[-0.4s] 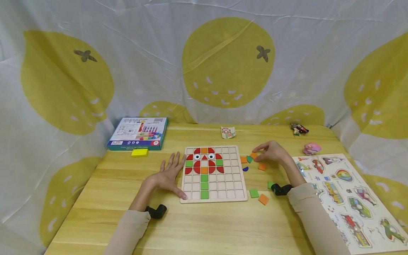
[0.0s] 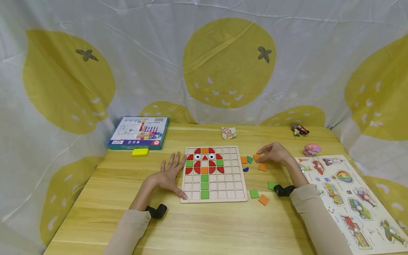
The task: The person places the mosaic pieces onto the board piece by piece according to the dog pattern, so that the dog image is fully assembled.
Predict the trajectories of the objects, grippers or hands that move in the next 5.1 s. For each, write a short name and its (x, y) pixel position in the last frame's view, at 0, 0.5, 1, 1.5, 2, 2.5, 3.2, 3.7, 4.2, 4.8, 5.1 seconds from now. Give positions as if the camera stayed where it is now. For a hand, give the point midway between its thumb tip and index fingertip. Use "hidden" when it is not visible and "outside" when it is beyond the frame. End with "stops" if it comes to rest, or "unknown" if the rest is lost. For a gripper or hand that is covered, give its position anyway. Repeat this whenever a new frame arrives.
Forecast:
orange square tile: (257, 157) (239, 162) (214, 177) stops
orange square tile: (263, 167) (263, 167) (263, 167) (263, 167) (262, 167) (261, 166) (223, 177) stops
orange square tile: (244, 160) (244, 160) (244, 160) (244, 160) (244, 160) (244, 160) (244, 160) (244, 160) (244, 160) (225, 179) (215, 185)
right hand: (254, 158) (236, 164) (209, 180) (207, 178) (233, 166) (257, 167) (218, 179) (225, 172) (241, 161) (223, 179) (211, 187)

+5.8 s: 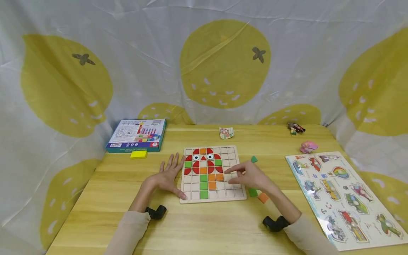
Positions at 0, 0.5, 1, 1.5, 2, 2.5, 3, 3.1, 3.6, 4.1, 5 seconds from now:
orange square tile: (263, 198) (263, 199) (240, 179) (222, 184) stops
teal quarter-circle tile: (254, 159) (254, 159) (254, 159) (254, 159) (254, 159) (255, 158) (254, 160) (253, 160) (231, 175) (227, 176) (228, 177)
right hand: (224, 180) (261, 198) (237, 183) (218, 186) (226, 176) (252, 160) (250, 162) (250, 161) (228, 177) (224, 179) (241, 171)

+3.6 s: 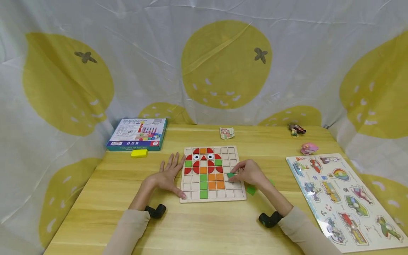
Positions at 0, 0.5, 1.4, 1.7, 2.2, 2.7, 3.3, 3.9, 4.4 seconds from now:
dark blue semicircle tile: hidden hidden (246, 169) (236, 176) stops
light green square tile: (251, 190) (251, 190) (251, 190) (251, 190) (251, 190) (251, 190) (237, 183) (229, 184) (229, 185)
right hand: (228, 177) (224, 179) (241, 172) (234, 178) (232, 178) (248, 192) (235, 185) (226, 186) unknown

